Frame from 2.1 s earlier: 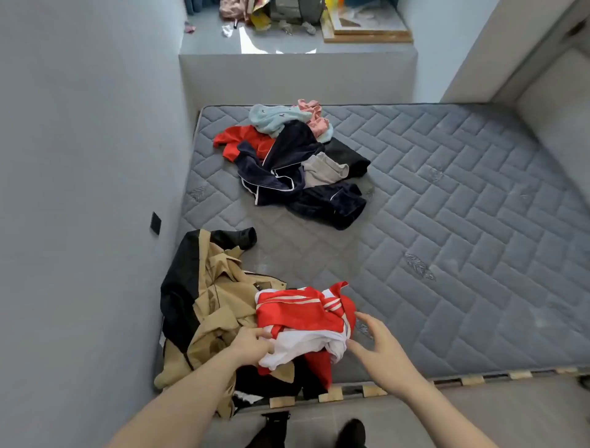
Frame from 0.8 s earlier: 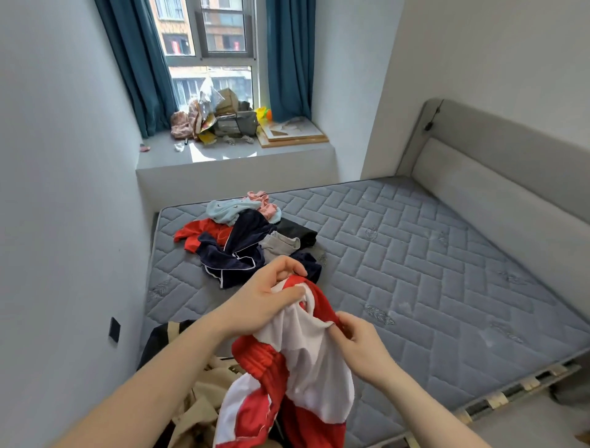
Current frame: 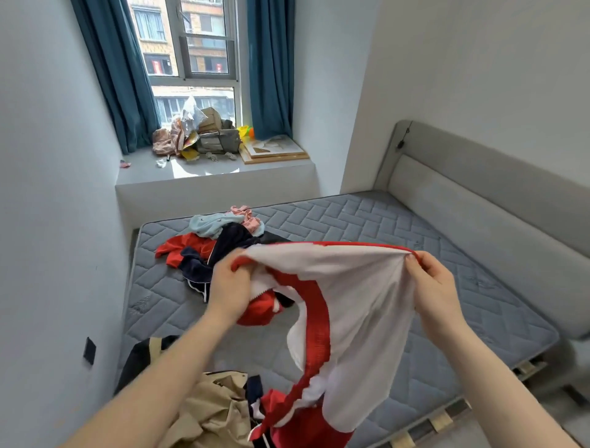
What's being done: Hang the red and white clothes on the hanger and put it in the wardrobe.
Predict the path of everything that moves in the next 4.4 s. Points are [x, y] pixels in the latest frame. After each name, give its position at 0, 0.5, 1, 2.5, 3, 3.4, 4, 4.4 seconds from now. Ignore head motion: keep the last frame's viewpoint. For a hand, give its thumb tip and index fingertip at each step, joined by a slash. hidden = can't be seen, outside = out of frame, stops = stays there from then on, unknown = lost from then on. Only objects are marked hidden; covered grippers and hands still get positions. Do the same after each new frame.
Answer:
red and white jacket: [336, 323] [329, 294] [341, 254] [353, 319] [380, 331] [422, 335] outside outside
left hand: [251, 260]/[267, 253] [373, 151]/[376, 166] [384, 60]/[399, 73] [353, 179]/[350, 178] [395, 393]/[384, 375] [417, 312]/[389, 288] outside outside
right hand: [406, 256]/[396, 263] [306, 336]/[355, 300] [321, 287]/[332, 289] [397, 259]/[392, 266] [392, 231]/[390, 233] [471, 273]/[453, 267] outside outside

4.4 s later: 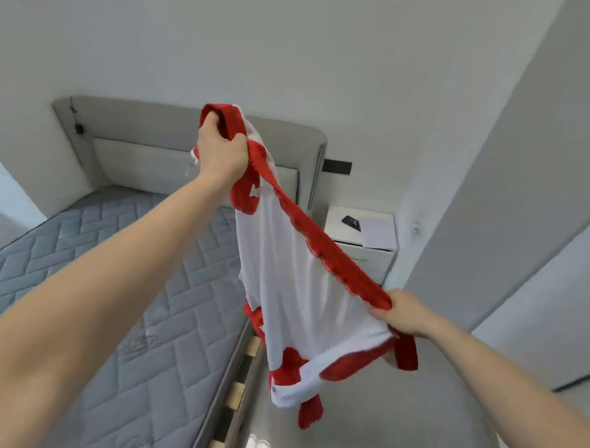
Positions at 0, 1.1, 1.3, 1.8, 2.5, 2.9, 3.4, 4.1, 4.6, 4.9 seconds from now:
red and white jacket: [295, 277] [463, 256] [483, 244] [589, 233] outside [540, 260] [472, 271] [485, 248] [546, 226] [550, 231]
plain white wardrobe door: [544, 319] [544, 319] [544, 319] [544, 319] [544, 319] [544, 319] [544, 319] outside outside outside
left hand: [236, 136]/[237, 126] [466, 219]/[473, 227] [530, 187]/[556, 195] outside outside outside/[583, 215] [565, 217]/[549, 228] [557, 188]/[551, 201] outside/[586, 190] outside/[586, 191]
right hand: [368, 312]/[384, 316] [566, 207]/[556, 200] outside outside outside outside outside outside outside outside

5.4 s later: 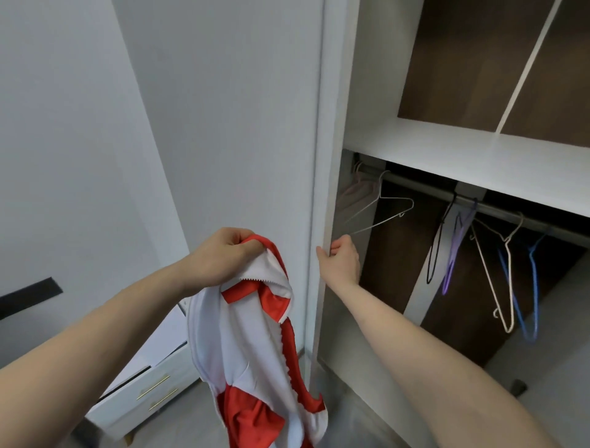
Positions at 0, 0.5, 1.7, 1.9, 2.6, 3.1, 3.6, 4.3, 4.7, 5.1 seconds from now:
red and white jacket: [249, 351] [204, 370] [242, 387] [255, 414] [261, 397] [242, 364] [314, 349] [368, 284] [366, 279] [368, 287]
plain white wardrobe door: [327, 194] [298, 202] [269, 178] stops
blue hanger: [525, 291] [525, 291] [525, 291] [525, 291] [525, 291] [525, 291] [525, 291] [523, 269] [504, 260] [496, 253]
left hand: [260, 244]/[255, 260] [229, 244]/[221, 261] [154, 276]/[152, 277] [202, 345]/[191, 320] [273, 289]/[248, 300] [260, 266]/[235, 270] [309, 265]/[290, 276] [393, 239]/[371, 245] [384, 236]/[365, 242] [376, 233]/[360, 242]
right hand: [318, 246]/[329, 247] [276, 263]/[273, 263] [323, 330]/[308, 330] [301, 300]/[303, 315] [319, 288]/[309, 299] [316, 309]/[314, 328] [339, 279]/[348, 287] [533, 300]/[541, 306] [494, 277]/[486, 280] [497, 266]/[482, 265]

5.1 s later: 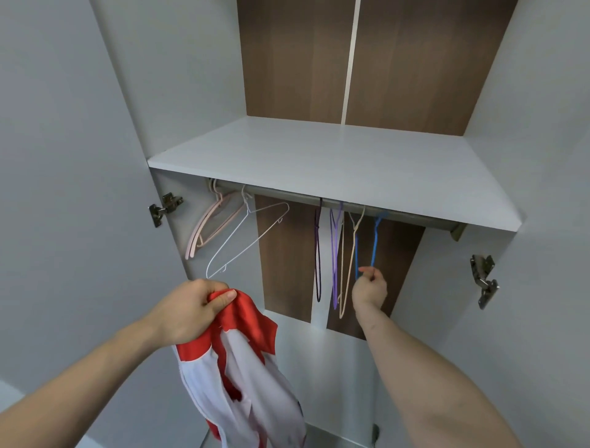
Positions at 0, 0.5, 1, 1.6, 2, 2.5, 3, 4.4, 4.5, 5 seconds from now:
red and white jacket: [240, 374] outside outside outside hidden hidden hidden hidden hidden hidden
blue hanger: [369, 249] [402, 312] outside outside outside hidden hidden hidden hidden hidden
left hand: [235, 290]/[216, 310] [204, 354]/[181, 380] outside unknown
right hand: [373, 269]/[360, 270] [363, 357]/[353, 358] outside outside outside unknown

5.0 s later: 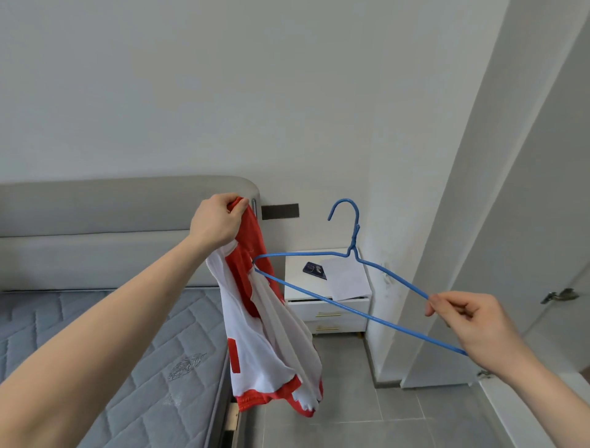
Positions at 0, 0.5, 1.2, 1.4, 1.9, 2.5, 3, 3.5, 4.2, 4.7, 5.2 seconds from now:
red and white jacket: [263, 319] [268, 316] [298, 267] [310, 271] [320, 275] [339, 286] [368, 270] [412, 283] [582, 425] outside outside
blue hanger: [352, 282] [346, 280] [376, 233] [388, 228] [407, 218] [374, 233] [367, 173] [452, 198] outside outside outside
left hand: [244, 197]/[237, 215] [270, 196]/[261, 217] [317, 211]/[321, 180] [312, 191]/[318, 143] [328, 159]/[310, 168] [299, 181]/[275, 189] [306, 167]/[299, 181] [381, 176]/[371, 189] outside outside outside
right hand: [431, 298]/[428, 318] [418, 294]/[412, 305] [418, 269]/[423, 305] [428, 265]/[434, 304] [401, 324]/[395, 316] [496, 224]/[485, 229] [388, 275]/[379, 259] [544, 243]/[556, 274] outside outside outside

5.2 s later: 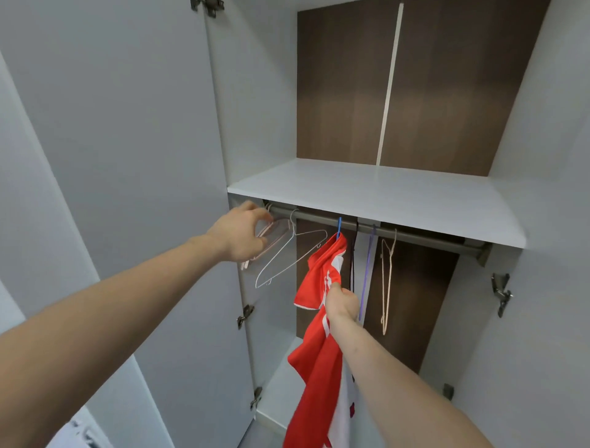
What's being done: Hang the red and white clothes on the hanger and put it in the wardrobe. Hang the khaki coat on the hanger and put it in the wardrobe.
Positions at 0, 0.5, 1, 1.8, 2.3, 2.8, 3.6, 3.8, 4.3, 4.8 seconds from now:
red and white jacket: [320, 342] [318, 308] [319, 314] [318, 296] [318, 296] [318, 296] [318, 296] [318, 296] [318, 296] hidden
black hanger: [354, 254] [354, 254] [354, 254] [343, 273] [334, 273] [337, 273] [292, 336] [253, 426] outside hidden
left hand: [262, 239]/[269, 221] [290, 211]/[300, 187] [291, 211]/[303, 191] [291, 214]/[303, 190] [290, 215]/[303, 191] [290, 216]/[302, 191] [195, 401]/[214, 365] outside outside unknown
right hand: [337, 281]/[328, 295] [334, 253]/[327, 266] [325, 262]/[321, 274] [337, 282]/[349, 279] [317, 275]/[315, 278] [324, 277]/[324, 276] [274, 369]/[273, 363] outside outside unknown

